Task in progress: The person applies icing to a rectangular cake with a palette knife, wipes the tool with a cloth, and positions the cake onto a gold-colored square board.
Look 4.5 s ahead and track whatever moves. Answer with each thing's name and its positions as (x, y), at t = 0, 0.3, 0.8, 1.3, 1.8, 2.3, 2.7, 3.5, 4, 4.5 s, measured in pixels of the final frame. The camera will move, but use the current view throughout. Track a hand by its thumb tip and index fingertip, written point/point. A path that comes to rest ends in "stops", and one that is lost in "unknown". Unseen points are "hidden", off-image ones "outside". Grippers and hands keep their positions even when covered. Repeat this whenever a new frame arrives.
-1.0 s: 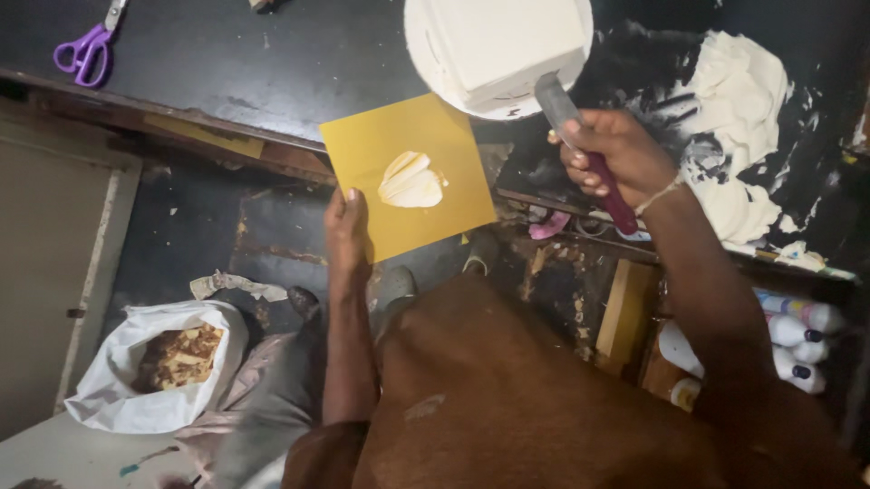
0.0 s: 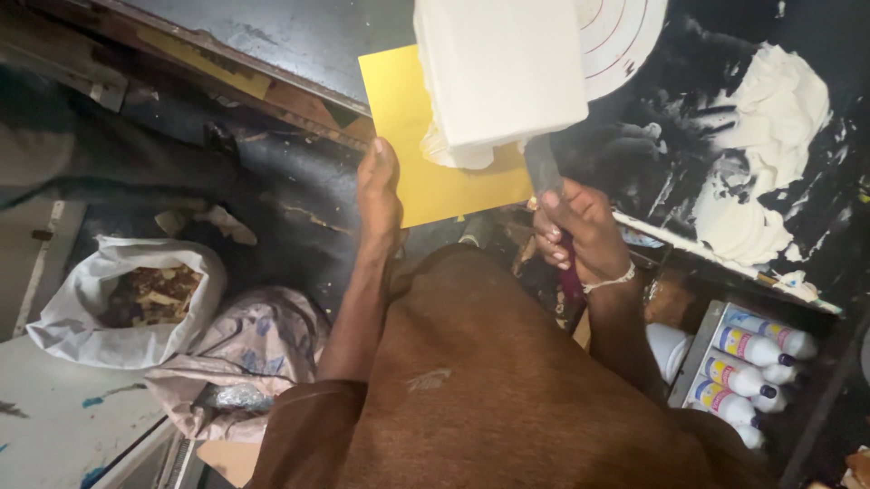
gold square cake board: (449, 133) (407, 144) (334, 173) (318, 175) (299, 164) (281, 143) (265, 150) (287, 115) (289, 100) (285, 89)
white iced rectangular cake: (500, 68) (421, 118) (319, 163) (317, 163) (329, 151) (321, 154) (302, 151) (295, 111) (298, 100) (294, 91)
palette knife with purple handle: (555, 215) (505, 242) (433, 254) (430, 247) (426, 245) (408, 234) (400, 237) (369, 197) (379, 191) (370, 174)
left hand: (379, 140)/(406, 124) (327, 164)/(359, 144) (262, 217)/(293, 190) (253, 221)/(283, 192) (255, 205)/(289, 180) (252, 209)/(274, 184) (234, 205)/(263, 183) (221, 140)/(263, 122) (222, 133)/(259, 123) (306, 149)/(291, 130)
right hand: (549, 195)/(537, 207) (500, 233)/(492, 245) (425, 249)/(423, 262) (418, 240)/(418, 252) (414, 235)/(419, 245) (397, 228)/(401, 239) (387, 225)/(390, 236) (357, 184)/(358, 195) (360, 166)/(362, 183) (349, 147)/(355, 169)

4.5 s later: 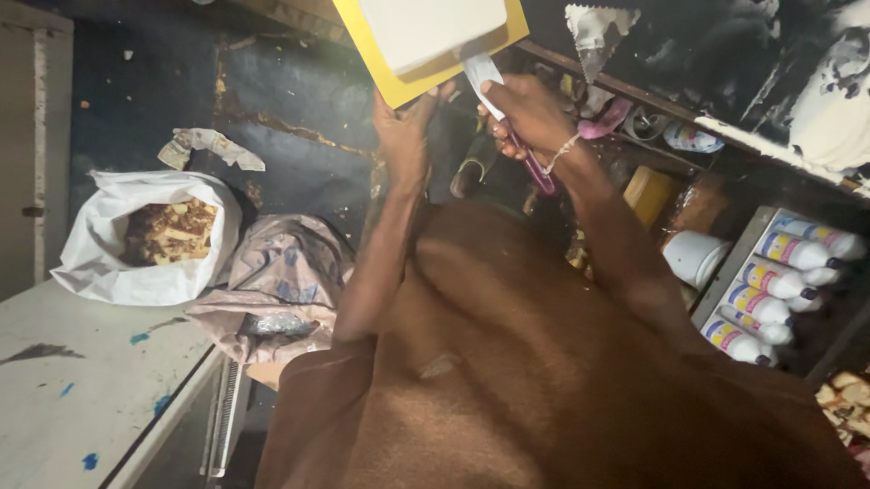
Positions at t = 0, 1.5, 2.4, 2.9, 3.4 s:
palette knife with purple handle: (506, 117) (510, 107) (505, 104) (488, 86) (487, 82)
left hand: (434, 90)/(410, 64) (435, 107)/(392, 100) (440, 67)/(413, 52) (450, 112)/(428, 99) (462, 107)/(441, 71)
right hand: (484, 86)/(485, 111) (485, 79)/(493, 106) (483, 75)/(487, 91) (476, 103)/(467, 50) (475, 99)/(462, 40)

